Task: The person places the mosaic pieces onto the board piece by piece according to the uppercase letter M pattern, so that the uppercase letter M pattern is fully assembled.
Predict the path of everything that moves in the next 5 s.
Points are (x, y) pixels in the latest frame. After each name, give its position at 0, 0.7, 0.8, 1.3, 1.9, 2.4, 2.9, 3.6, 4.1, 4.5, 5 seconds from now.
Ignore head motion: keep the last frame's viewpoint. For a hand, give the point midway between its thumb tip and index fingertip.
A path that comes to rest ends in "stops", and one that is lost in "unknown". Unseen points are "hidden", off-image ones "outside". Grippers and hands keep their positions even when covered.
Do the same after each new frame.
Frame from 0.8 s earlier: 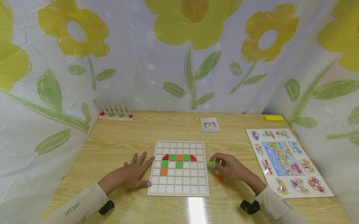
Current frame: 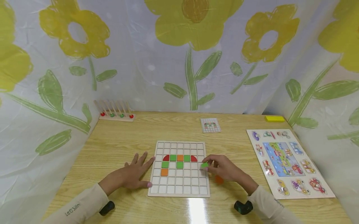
green square mosaic tile: (205, 166) (200, 166) (200, 166) (196, 166) stops
right hand: (198, 166) (195, 166) (195, 165) (191, 165) (189, 165) (190, 165) (190, 165) (194, 165) (201, 165) (206, 168) (211, 176)

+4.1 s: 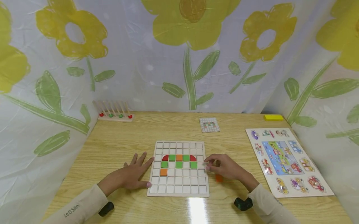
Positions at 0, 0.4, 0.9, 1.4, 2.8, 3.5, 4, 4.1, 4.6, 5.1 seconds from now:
orange square mosaic tile: (219, 179) (219, 179) (219, 179) (219, 178) (217, 171) (208, 170) (201, 171) (199, 172) (194, 172) (194, 172)
right hand: (201, 165) (205, 167) (210, 175) (211, 177) (208, 173) (201, 169) (195, 171) (194, 172) (189, 172) (188, 172)

